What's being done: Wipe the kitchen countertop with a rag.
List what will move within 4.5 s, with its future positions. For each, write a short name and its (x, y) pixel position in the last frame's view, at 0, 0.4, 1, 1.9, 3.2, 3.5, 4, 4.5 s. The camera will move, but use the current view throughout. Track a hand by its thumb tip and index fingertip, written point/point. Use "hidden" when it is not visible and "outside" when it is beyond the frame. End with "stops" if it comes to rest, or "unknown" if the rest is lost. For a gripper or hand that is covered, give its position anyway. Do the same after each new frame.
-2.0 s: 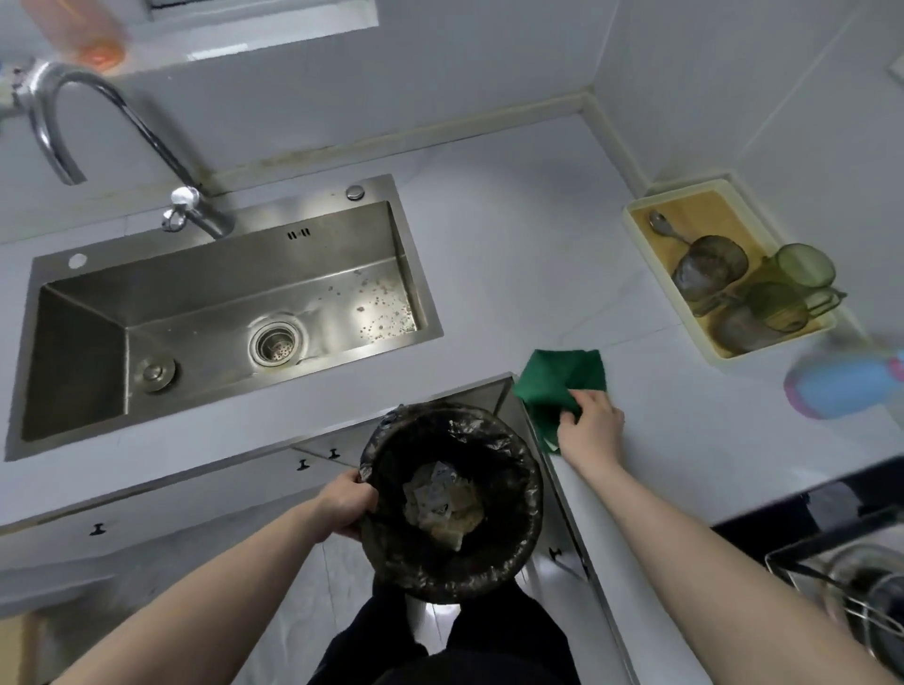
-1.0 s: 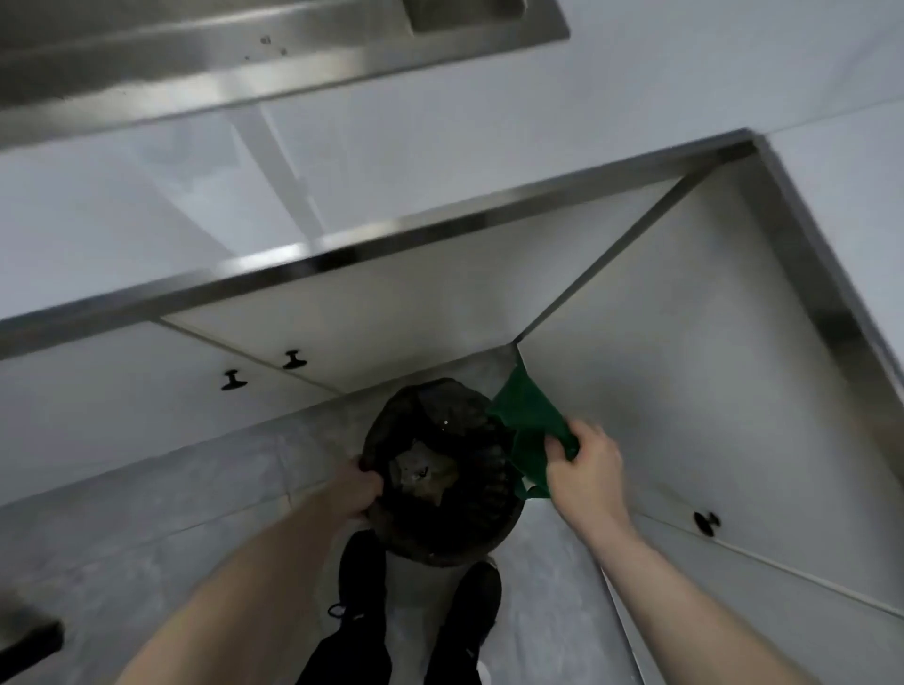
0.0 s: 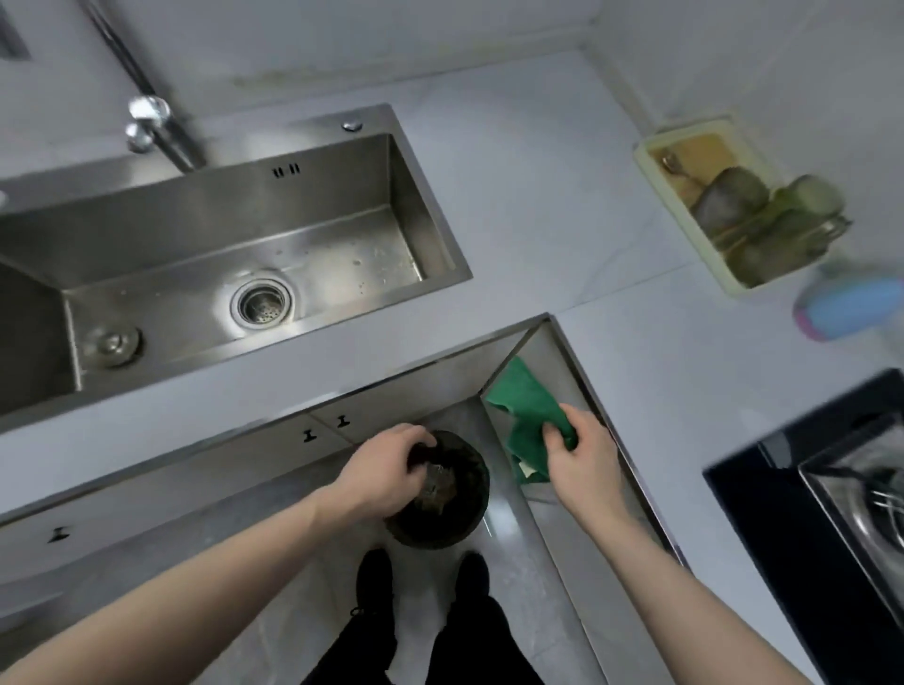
green cleaning rag: (528, 414) (612, 271) (533, 252) (484, 110) (440, 90) (540, 89) (520, 110) (559, 134)
left hand: (418, 468)/(430, 445) (415, 347)/(427, 317) (421, 275)/(429, 251) (433, 168)/(395, 103) (437, 162)/(398, 87) (437, 163)/(395, 95) stops
right hand: (550, 426)/(540, 411) (635, 292)/(620, 291) (511, 267)/(513, 236) (458, 109)/(475, 94) (417, 95)/(422, 79) (520, 89)/(532, 78) (495, 112)/(510, 97) (539, 136)/(556, 124)

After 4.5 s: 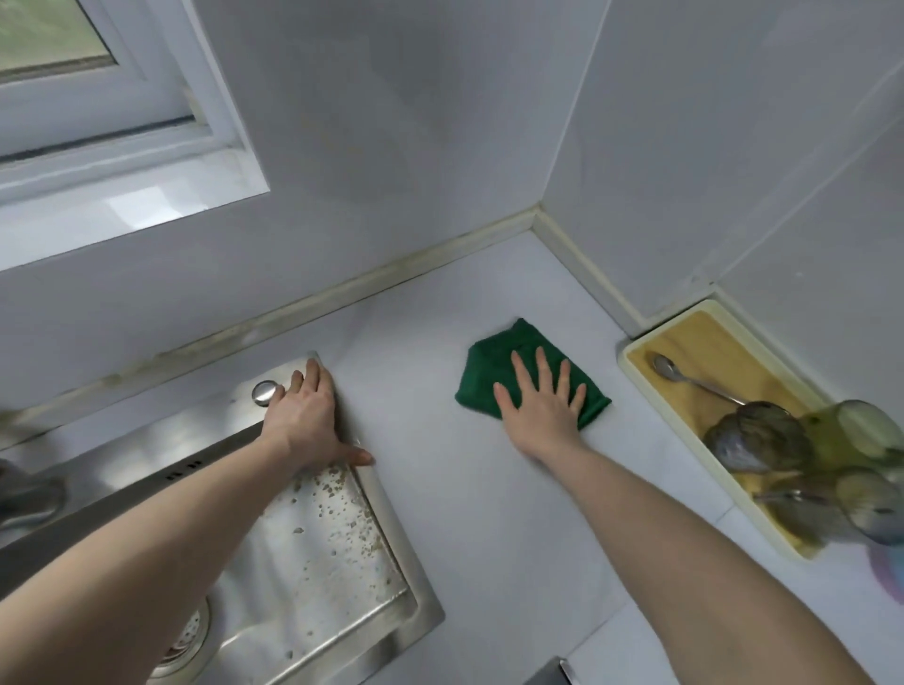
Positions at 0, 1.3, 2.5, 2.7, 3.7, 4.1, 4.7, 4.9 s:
green cleaning rag: (527, 373) (651, 586) outside outside outside outside outside outside
left hand: (382, 461)/(324, 367) (425, 668)/(436, 599) outside outside outside outside outside outside
right hand: (503, 383)/(521, 354) (608, 593)/(636, 544) outside outside outside outside outside outside

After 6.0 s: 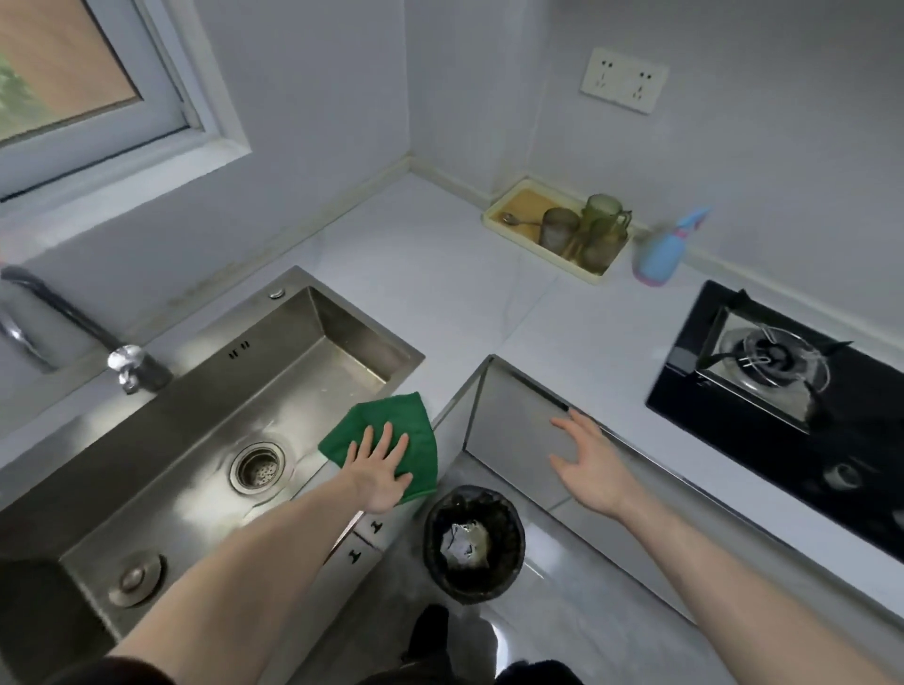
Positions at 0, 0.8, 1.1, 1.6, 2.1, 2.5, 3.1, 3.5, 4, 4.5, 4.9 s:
green cleaning rag: (381, 441) (470, 339) (497, 291) (584, 319) (658, 346) (646, 322) (662, 306) (663, 301) (659, 303) (545, 337) (463, 321)
left hand: (410, 470)/(404, 432) (495, 355)/(484, 331) (512, 307)/(506, 286) (598, 343)/(597, 317) (647, 331)/(645, 317) (523, 348)/(519, 299) (521, 349)/(520, 297) (522, 348)/(521, 296) (519, 349)/(519, 298) (496, 333)/(505, 303) (449, 345)/(464, 329)
right hand: (556, 457)/(553, 420) (624, 404)/(621, 375) (621, 409)/(621, 378) (637, 396)/(629, 377) (685, 364)/(692, 341) (622, 335)/(650, 319) (662, 328)/(668, 303) (651, 310)/(666, 296) (648, 316)/(662, 298) (528, 355)/(548, 332) (489, 339)/(488, 325)

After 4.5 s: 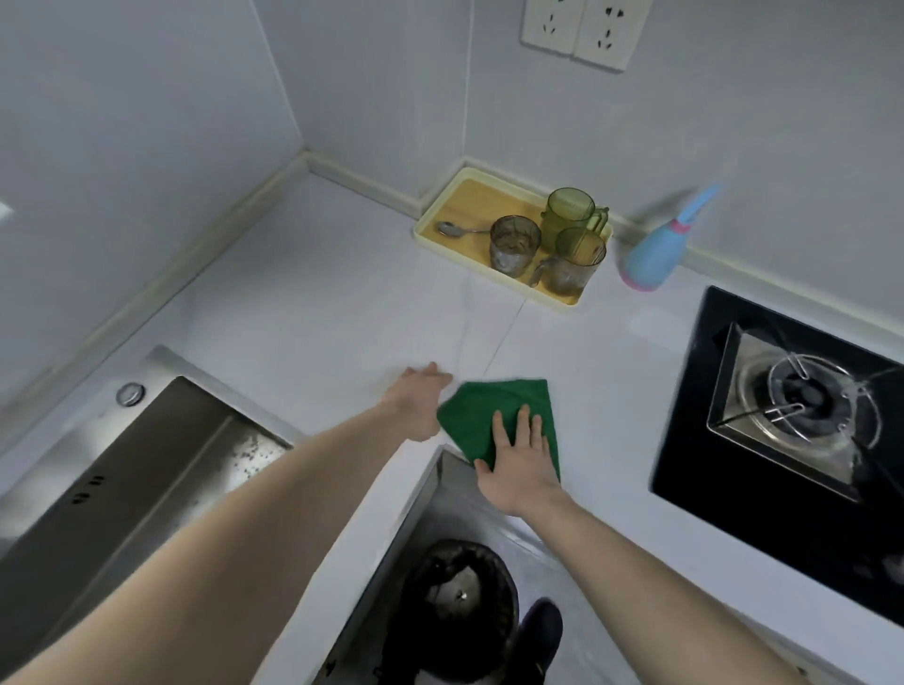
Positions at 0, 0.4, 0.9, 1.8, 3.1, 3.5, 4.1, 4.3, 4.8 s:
green cleaning rag: (501, 419) (383, 422) (466, 440) (756, 580) outside outside outside outside outside
left hand: (435, 420)/(444, 368) (367, 461)/(390, 423) (469, 483)/(491, 436) (793, 655)/(791, 566) outside outside outside outside outside
right hand: (480, 453)/(505, 407) (420, 455)/(419, 422) (677, 673)/(673, 617) outside outside outside outside outside outside

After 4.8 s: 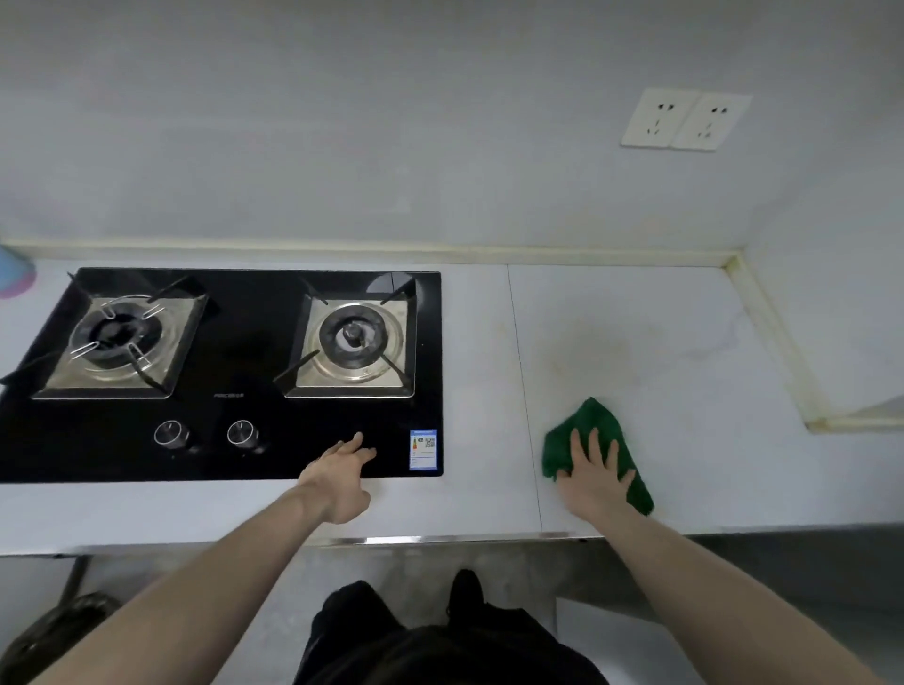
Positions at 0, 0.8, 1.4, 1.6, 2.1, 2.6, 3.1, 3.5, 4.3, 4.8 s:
green cleaning rag: (593, 449) (620, 461) (732, 414) (688, 407) (622, 425) (479, 390) outside outside (45, 649) outside
trash bin with black liner: (56, 633) (56, 633) (56, 633) (56, 633) (56, 633) (56, 633) (56, 633) (56, 633) (96, 665) outside
left hand: (356, 493)/(373, 444) (452, 466)/(471, 412) (454, 472)/(471, 414) (453, 472)/(470, 414) (443, 481)/(468, 430) (253, 572)/(268, 518) outside outside outside outside
right hand: (561, 467)/(576, 429) (610, 495)/(595, 452) (757, 427)/(761, 400) (695, 415)/(691, 394) (615, 440)/(603, 428) (508, 408)/(494, 374) outside outside (60, 640)/(39, 640) outside

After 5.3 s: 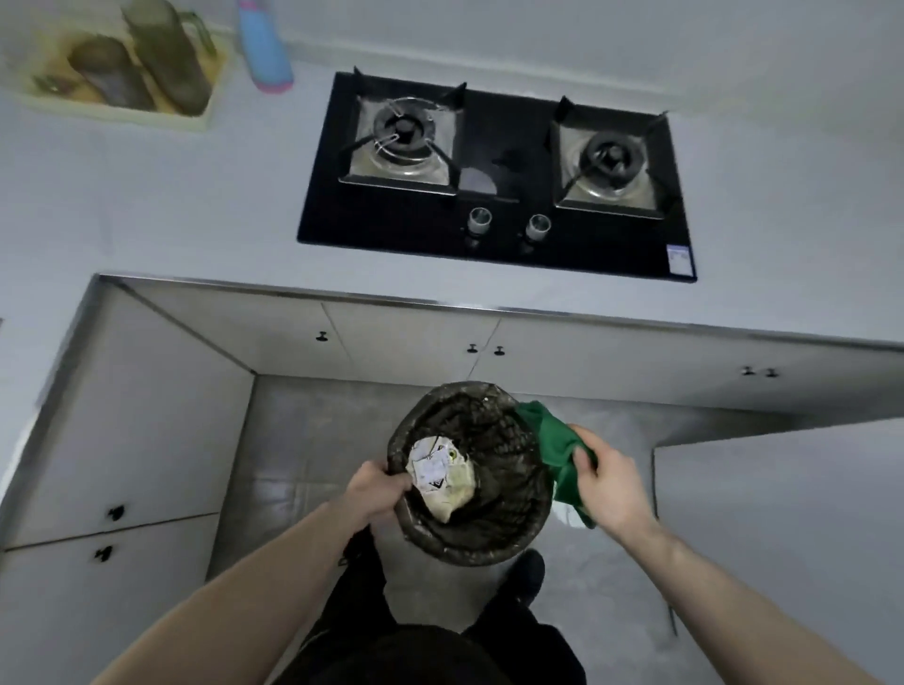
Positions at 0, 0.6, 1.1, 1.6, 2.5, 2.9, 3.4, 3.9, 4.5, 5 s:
green cleaning rag: (557, 449) (823, 397) outside outside (836, 251) (793, 328) (844, 281) (847, 236) (784, 341) (800, 261)
trash bin with black liner: (470, 473) (640, 447) (684, 432) (713, 424) (748, 408) (752, 408) (751, 409) (746, 408) (741, 410) (737, 408)
left hand: (413, 483)/(407, 488) (593, 459)/(587, 454) (634, 428)/(631, 424) (667, 427)/(666, 422) (709, 425)/(704, 421) (712, 419)/(703, 414) (712, 420)/(703, 415) (706, 416)/(697, 410) (700, 408)/(692, 403) (700, 412)/(685, 406)
right hand: (579, 449)/(563, 429) (860, 391)/(834, 367) outside outside (840, 249)/(817, 243) (800, 312)/(783, 323) (856, 255)/(839, 255) (849, 242)/(828, 239) (793, 328)/(768, 331) (823, 252)/(797, 248)

